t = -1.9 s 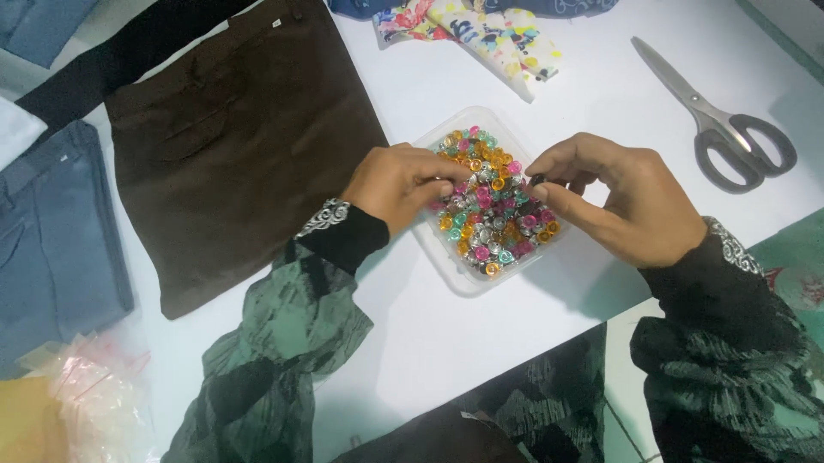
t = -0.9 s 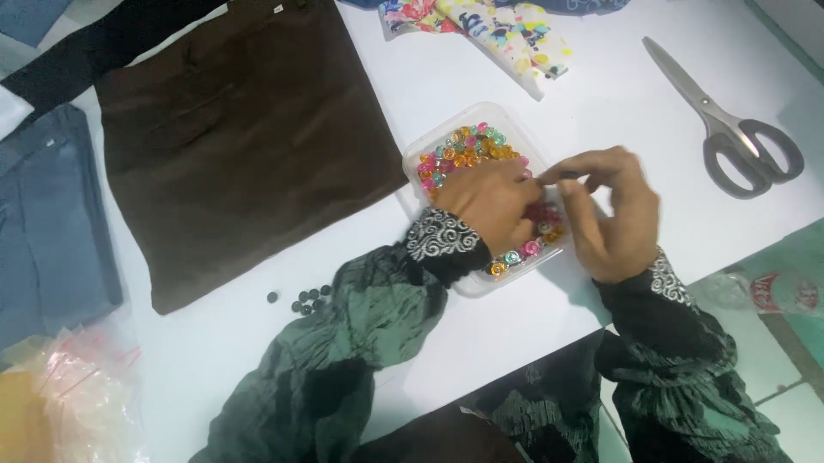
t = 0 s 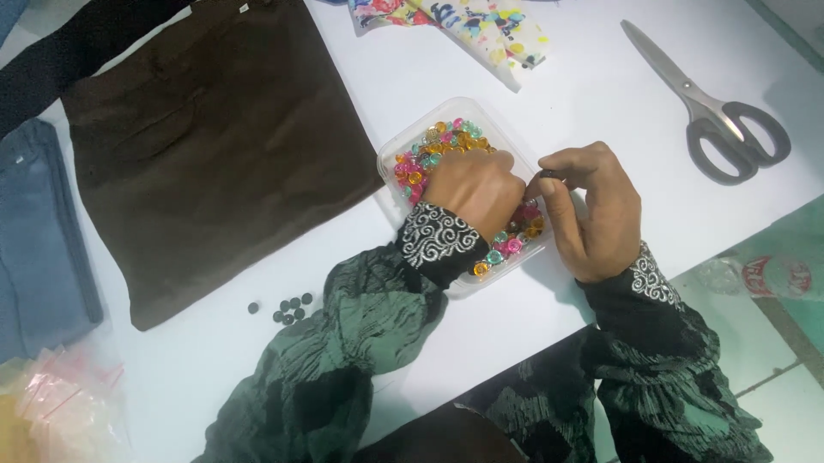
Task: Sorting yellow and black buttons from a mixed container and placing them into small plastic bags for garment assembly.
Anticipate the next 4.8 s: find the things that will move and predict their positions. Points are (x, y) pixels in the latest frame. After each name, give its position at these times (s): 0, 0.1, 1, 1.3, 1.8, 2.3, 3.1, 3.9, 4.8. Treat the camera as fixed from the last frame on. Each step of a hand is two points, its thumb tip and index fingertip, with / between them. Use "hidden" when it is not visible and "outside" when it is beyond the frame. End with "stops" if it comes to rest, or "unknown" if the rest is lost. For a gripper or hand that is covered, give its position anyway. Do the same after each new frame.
black button: (548, 175) (549, 175) (548, 180) (548, 177) (395, 241) (279, 289) hidden hidden hidden
left hand: (498, 191)/(497, 198) (494, 193)/(492, 203) (503, 212)/(503, 202) (465, 191)/(454, 189) (235, 290)/(237, 284) (242, 330)/(246, 317) (218, 325)/(210, 287) stops
right hand: (555, 177)/(550, 161) (556, 180)/(550, 164) (555, 185)/(548, 168) (553, 182)/(549, 165) (525, 210)/(514, 211) (288, 293)/(270, 283) (277, 303)/(254, 292) (273, 303)/(257, 297) (290, 315)/(269, 310)

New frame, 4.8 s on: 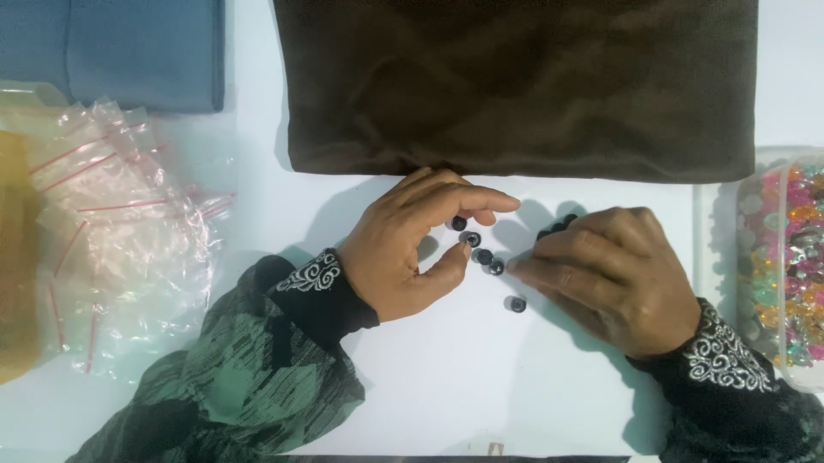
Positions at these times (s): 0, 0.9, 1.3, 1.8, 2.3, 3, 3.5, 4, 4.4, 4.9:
bunch of black buttons: (487, 260) (476, 243) (504, 240) (548, 235) (535, 253) (597, 273) (560, 263) (527, 253) (519, 249) (511, 243)
left hand: (462, 246)/(507, 208) (457, 230)/(498, 194) (443, 227)/(495, 201) (458, 225)/(496, 223) (490, 256)/(523, 228) (537, 300)/(563, 244) (585, 296)/(593, 240) (500, 273)/(518, 232) (499, 271)/(504, 259) (498, 292)/(516, 265)
right hand: (529, 280)/(518, 263) (525, 268)/(507, 255) (473, 269)/(464, 262) (626, 195)/(581, 185) (527, 267)/(530, 233) outside (640, 225)/(643, 214) (558, 244)/(548, 234) (538, 236)/(521, 225) (543, 235)/(518, 204)

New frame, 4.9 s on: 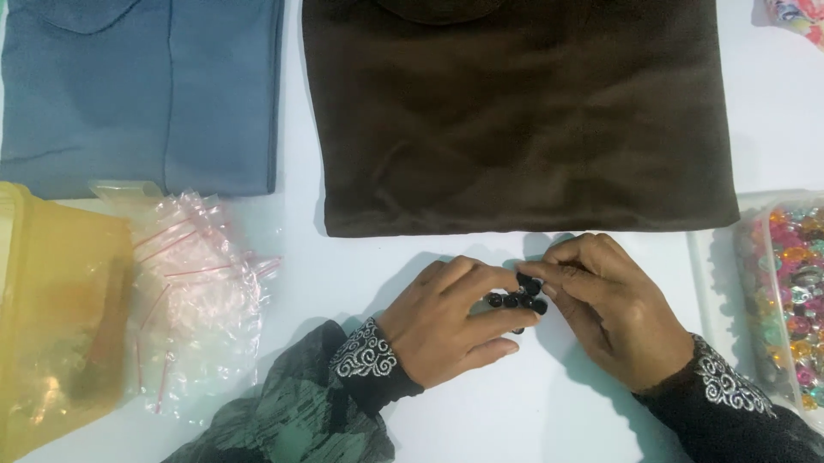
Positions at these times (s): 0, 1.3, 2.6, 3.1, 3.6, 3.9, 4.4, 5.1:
small clear zip bag: hidden hidden (284, 333) (417, 270) (430, 310) (438, 314) (430, 300) (433, 294)
left hand: (514, 340)/(527, 316) (189, 406)/(128, 368) (249, 394)/(250, 328) (419, 278)/(403, 276) (442, 288)/(424, 303) (446, 297)/(424, 310) (457, 299)/(447, 261) (460, 296)/(449, 262)
right hand: (551, 288)/(523, 262) (467, 333)/(454, 322) (331, 351)/(337, 335) (480, 277)/(496, 251) (447, 320)/(444, 321) (453, 333)/(459, 343) (436, 342)/(441, 319) (451, 315)/(445, 319)

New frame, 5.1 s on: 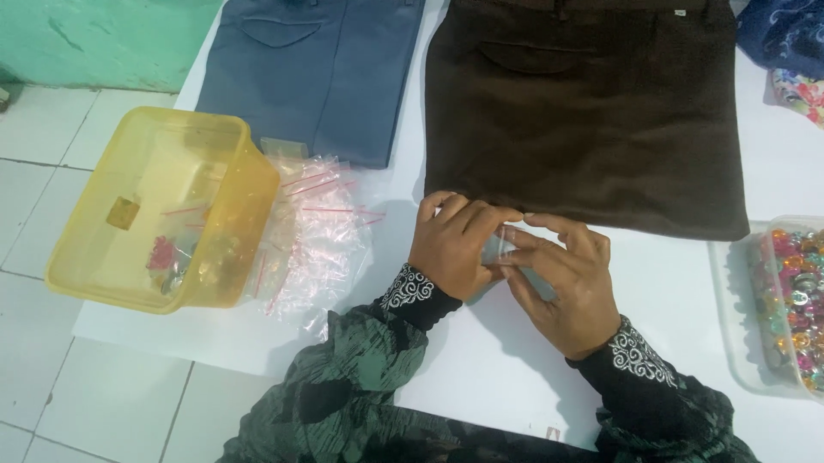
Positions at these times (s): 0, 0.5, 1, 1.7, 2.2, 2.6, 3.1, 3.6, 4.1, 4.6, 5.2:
small clear zip bag: (497, 247) (492, 256) (500, 247) (530, 239) (534, 238) (522, 236) (519, 233) (519, 239) stops
bunch of black buttons: (566, 277) (566, 277) (566, 277) (555, 278) (537, 280) (537, 280) (538, 277) (538, 275) (555, 284) stops
left hand: (513, 260)/(516, 219) (517, 270)/(508, 242) (521, 247)/(507, 233) (555, 251)/(540, 247) (542, 259)/(532, 242) (542, 262)/(539, 221) (537, 253)/(527, 226) (552, 245)/(529, 235) (548, 243)/(524, 239) (543, 252)/(515, 243) (548, 248)/(526, 240)
right hand: (509, 264)/(505, 263) (505, 269)/(493, 267) (542, 256)/(536, 236) (568, 267)/(559, 261) (554, 251)/(544, 246) (528, 256)/(521, 262) (506, 256)/(497, 250) (558, 274)/(547, 249) (565, 258)/(556, 257) (519, 246)/(508, 236) (551, 306)/(563, 252)

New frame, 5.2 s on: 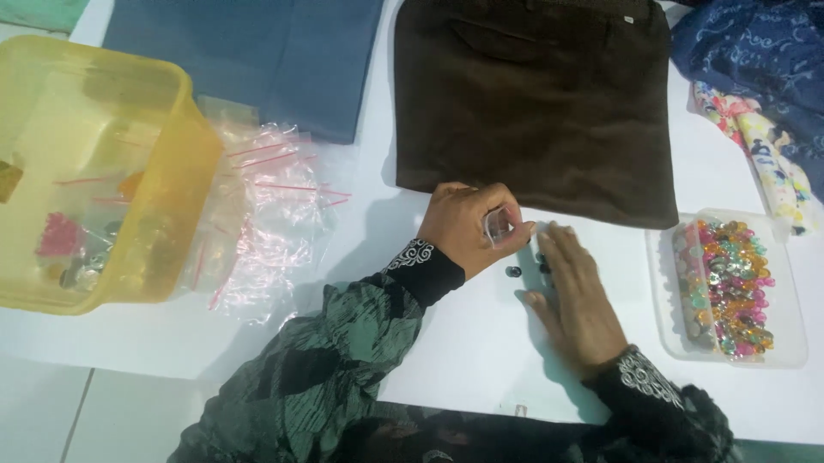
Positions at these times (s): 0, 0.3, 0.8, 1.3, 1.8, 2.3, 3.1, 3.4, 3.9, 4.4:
small clear zip bag: (498, 225) (500, 226) (500, 229) (500, 228) (499, 228) (498, 222) (496, 224) (493, 225) (524, 218) (547, 215)
bunch of black buttons: (536, 268) (513, 259) (515, 262) (516, 255) (516, 255) (516, 255) hidden hidden (501, 229) (534, 249)
left hand: (529, 230)/(509, 222) (532, 233)/(511, 223) (533, 235)/(512, 228) (531, 234)/(508, 231) (511, 218)/(507, 226) (532, 224)/(510, 226) (526, 231)/(507, 224) (519, 228)/(496, 228) (536, 238)/(514, 227) (532, 221)/(538, 219)
right hand: (527, 287)/(539, 235) (518, 260)/(504, 229) (541, 261)/(535, 255) (556, 227)/(548, 216) (509, 216)/(496, 207) (538, 200)/(526, 187) (543, 253)/(533, 251) (514, 232)/(501, 224) (556, 204)/(558, 205) (571, 204)/(557, 214)

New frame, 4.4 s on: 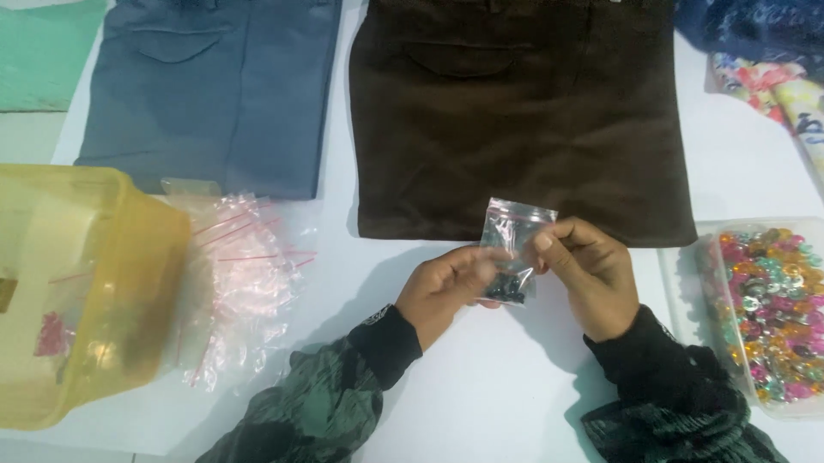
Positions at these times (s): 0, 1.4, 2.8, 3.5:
small clear zip bag: (514, 251) (498, 275) (516, 240) outside
bunch of black buttons: (503, 291) (494, 287) (509, 268) (5, 320)
left hand: (490, 265)/(507, 255) (491, 260)/(490, 260) (491, 265)/(499, 235) outside
right hand: (541, 235)/(530, 245) (514, 266)/(510, 263) (541, 217)/(554, 212) (16, 253)/(41, 241)

